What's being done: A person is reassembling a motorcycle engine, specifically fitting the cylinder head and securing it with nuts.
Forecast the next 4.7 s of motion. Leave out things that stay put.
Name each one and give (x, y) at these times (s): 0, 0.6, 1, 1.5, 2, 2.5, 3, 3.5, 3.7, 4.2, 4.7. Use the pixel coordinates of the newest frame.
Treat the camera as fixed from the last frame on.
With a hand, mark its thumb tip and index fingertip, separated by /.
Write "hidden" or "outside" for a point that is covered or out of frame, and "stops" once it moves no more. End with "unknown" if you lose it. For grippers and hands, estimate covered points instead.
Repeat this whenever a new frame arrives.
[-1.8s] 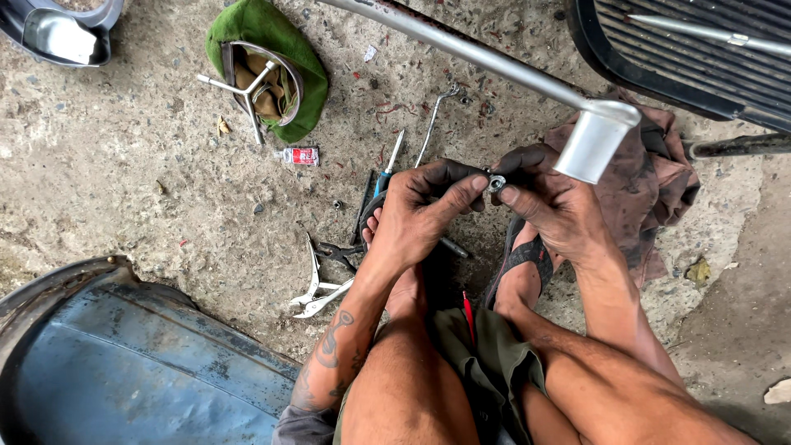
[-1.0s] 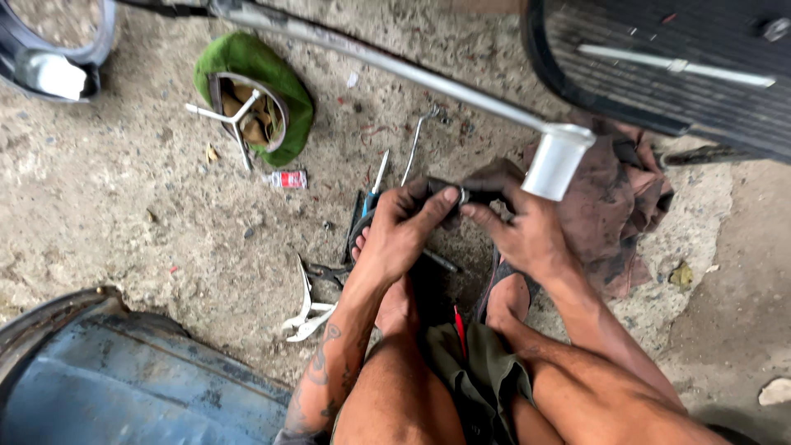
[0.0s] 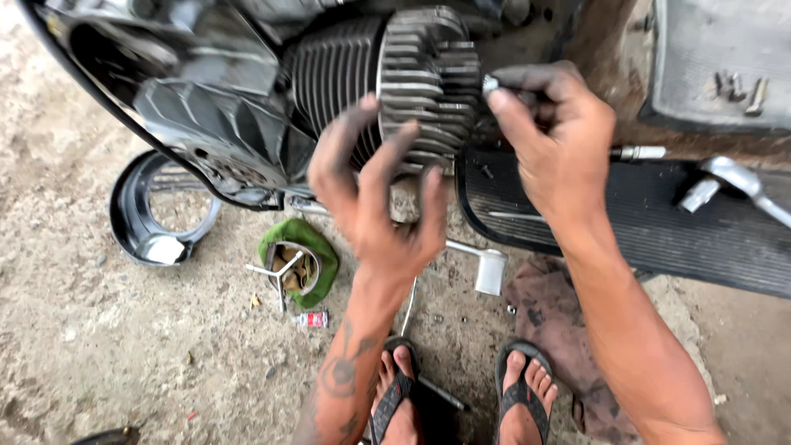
small silver hex nut: (491, 84) (440, 44) (433, 42) stops
left hand: (435, 166)/(405, 124) (439, 136)/(396, 82) (435, 142)/(392, 90) (437, 147)/(393, 94) (436, 149)/(392, 100) (446, 155)/(389, 99) (447, 155)/(390, 102) (451, 160)/(395, 104) stops
right hand: (496, 91)/(498, 80) (445, 45)/(450, 47) (442, 43)/(444, 38) (449, 38)/(454, 29) (452, 35)/(450, 34) (462, 41)/(450, 32) (462, 40)/(450, 30) (465, 45)/(453, 34) (469, 42)/(457, 27) (457, 47)/(456, 32) (452, 47)/(451, 32)

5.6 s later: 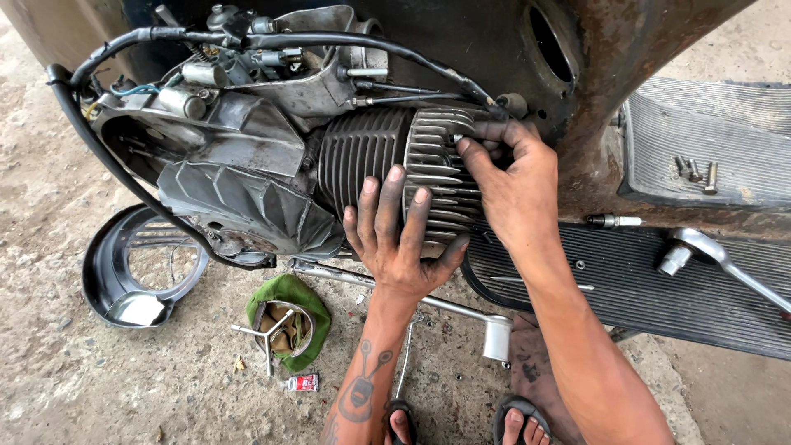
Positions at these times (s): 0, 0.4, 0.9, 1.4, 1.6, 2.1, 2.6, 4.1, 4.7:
right hand: (464, 143)/(468, 134) (463, 140)/(466, 133) (480, 140)/(473, 121) (461, 142)/(463, 132) (458, 141)/(461, 129) (463, 140)/(469, 131) (464, 139)/(469, 132) (465, 146)/(471, 131) (465, 155)/(478, 138)

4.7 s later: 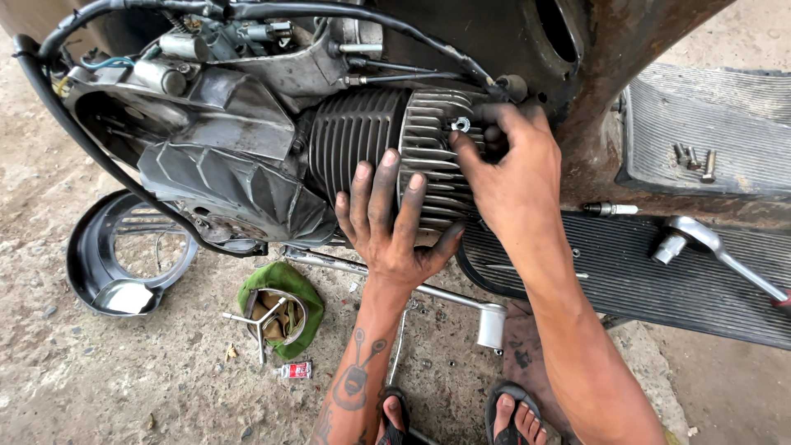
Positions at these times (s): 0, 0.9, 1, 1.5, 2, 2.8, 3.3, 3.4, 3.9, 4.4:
small silver hex nut: (461, 125) (472, 118) (476, 117) hidden hidden (505, 166) hidden hidden hidden hidden
left hand: (468, 226)/(421, 177) (458, 224)/(420, 179) (459, 223)/(419, 179) (464, 222)/(421, 177) (493, 227)/(437, 171) (500, 195)/(449, 163) (499, 194)/(472, 131) (500, 187)/(480, 134) (487, 188)/(472, 136) (482, 197)/(473, 144)
right hand: (457, 135)/(471, 117) (469, 125)/(483, 116) (474, 120)/(479, 112) (501, 189)/(496, 191) (498, 154)/(500, 147) (499, 169)/(505, 157) (495, 166)/(490, 171) (495, 166)/(491, 169) (494, 173)/(486, 162) (486, 158)/(480, 167)

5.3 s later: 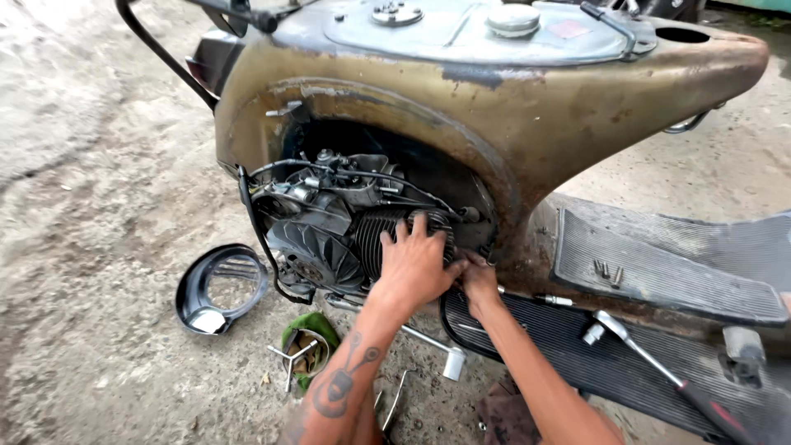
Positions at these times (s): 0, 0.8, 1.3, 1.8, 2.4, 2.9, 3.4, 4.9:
small silver hex nut: hidden hidden hidden hidden hidden hidden (453, 228) (474, 245)
left hand: (461, 271)/(440, 244) (457, 229)/(453, 230) (464, 225)/(460, 229) (460, 221)/(455, 228) (470, 236)/(461, 243) (465, 256)/(474, 241) (455, 235)/(455, 224) (476, 252)/(472, 242)
right hand: (458, 256)/(453, 258) (464, 258)/(455, 250) (461, 259)/(445, 246) (459, 248)/(449, 246) (469, 261)/(465, 259) (477, 258)/(475, 259) (453, 285)/(456, 296) (480, 250)/(484, 266)

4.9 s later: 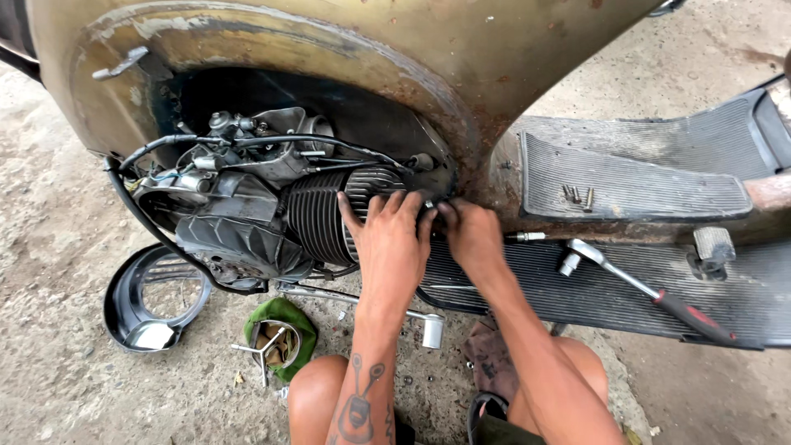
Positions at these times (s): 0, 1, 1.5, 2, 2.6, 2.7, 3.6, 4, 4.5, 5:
small silver hex nut: (429, 205) (412, 210) (413, 204) hidden hidden hidden hidden hidden hidden hidden
ratchet wrench with red and black handle: (646, 289) (646, 289) (646, 289) (646, 289) (646, 289) (646, 289) (603, 293) (504, 247) (511, 243) (532, 253)
short chrome socket: (570, 263) (570, 263) (570, 263) (570, 263) (570, 263) (570, 263) (537, 263) (472, 258) (480, 238) (495, 245)
left hand: (433, 213)/(426, 202) (409, 219)/(410, 206) (410, 205)/(404, 188) (414, 198)/(408, 191) (454, 230)/(458, 211) (454, 227)/(455, 217) (477, 269)/(475, 253) (456, 223)/(465, 232) (471, 235)/(467, 221) (479, 252)/(471, 227)
right hand: (438, 204)/(445, 220) (420, 207)/(413, 218) (415, 210)/(414, 215) (413, 207)/(407, 209) (462, 219)/(461, 233) (458, 226)/(459, 237) (544, 264)/(565, 260) (482, 256)/(491, 216) (508, 231)/(483, 218) (534, 256)/(516, 229)

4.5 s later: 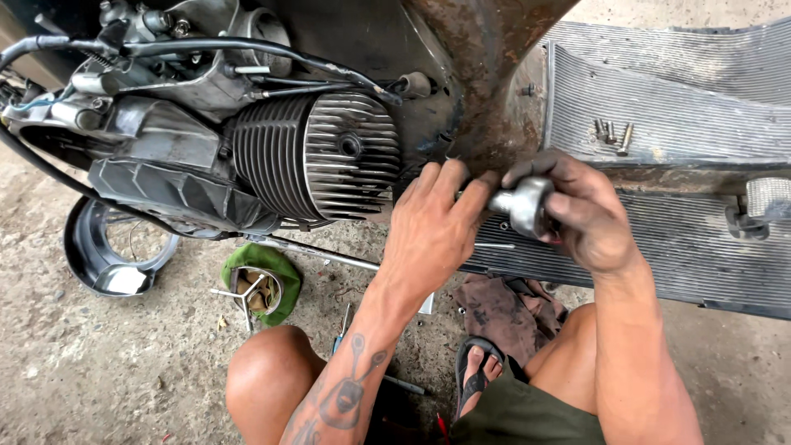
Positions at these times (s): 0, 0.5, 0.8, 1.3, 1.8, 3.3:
ratchet wrench with red and black handle: (544, 213) (564, 231) (541, 229) (651, 241) (628, 239) (669, 249)
short chrome socket: (501, 201) (515, 215) (505, 216) (471, 203) (468, 200) (473, 155)
left hand: (491, 201)/(487, 181) (500, 225)/(494, 191) (497, 225)/(495, 191) (479, 220)/(453, 208) (475, 211)/(452, 196) (450, 158)/(454, 130)
right hand: (548, 202)/(510, 179) (582, 241)/(556, 197) (551, 230)/(533, 194) (686, 232)/(636, 208) (567, 218)/(569, 219) (486, 165)/(476, 136)

